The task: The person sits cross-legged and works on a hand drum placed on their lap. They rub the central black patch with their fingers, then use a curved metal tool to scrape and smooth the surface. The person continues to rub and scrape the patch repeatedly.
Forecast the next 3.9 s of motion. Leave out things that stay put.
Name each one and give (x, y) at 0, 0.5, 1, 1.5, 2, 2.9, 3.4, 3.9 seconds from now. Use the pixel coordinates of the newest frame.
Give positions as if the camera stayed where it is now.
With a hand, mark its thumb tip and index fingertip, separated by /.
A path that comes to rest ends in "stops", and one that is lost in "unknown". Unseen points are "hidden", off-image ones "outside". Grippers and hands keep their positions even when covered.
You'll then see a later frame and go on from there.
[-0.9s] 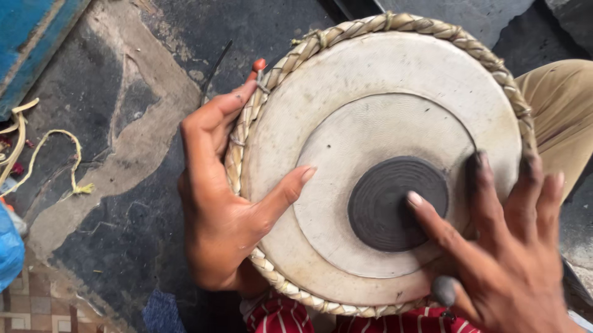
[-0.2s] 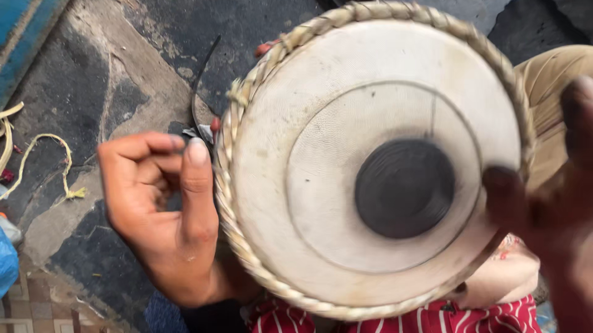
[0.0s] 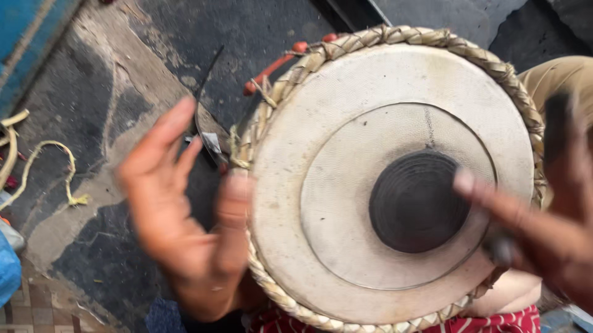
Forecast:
hand drum with braided rim and black patch: (389, 180) (394, 178) (392, 183) (394, 165) (395, 169) (393, 177) (386, 167) (389, 163)
left hand: (250, 168)/(183, 129) (316, 191)/(267, 142) (313, 189)/(273, 145) (193, 162)/(165, 166) (313, 175)/(273, 129) (286, 157)/(263, 133) (281, 163)/(231, 99) (312, 180)/(274, 129)
right hand: (481, 225)/(459, 174) (448, 266)/(431, 196) (436, 285)/(420, 199) (506, 184)/(511, 116) (435, 256)/(406, 178) (475, 261)/(481, 178) (454, 286)/(407, 203) (397, 258)/(370, 175)

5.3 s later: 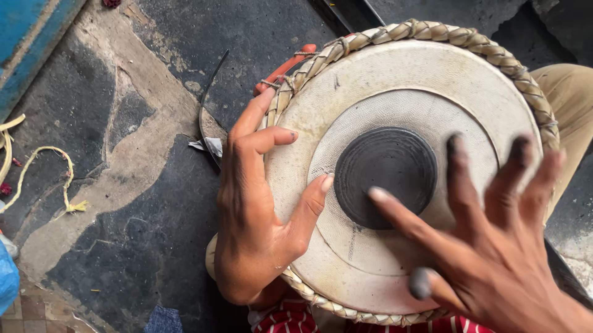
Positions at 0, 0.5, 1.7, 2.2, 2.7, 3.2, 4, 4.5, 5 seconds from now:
left hand: (327, 177)/(284, 140) (326, 172)/(289, 142) (324, 175)/(290, 146) (266, 176)/(237, 152) (317, 166)/(278, 121) (319, 167)/(288, 133) (320, 168)/(293, 138) (321, 165)/(295, 138) (321, 169)/(296, 143)
right hand: (405, 273)/(380, 185) (399, 262)/(376, 187) (408, 268)/(381, 203) (483, 209)/(485, 145) (474, 276)/(408, 221) (451, 262)/(401, 192) (428, 265)/(385, 203) (473, 273)/(412, 217) (451, 236)/(405, 178)

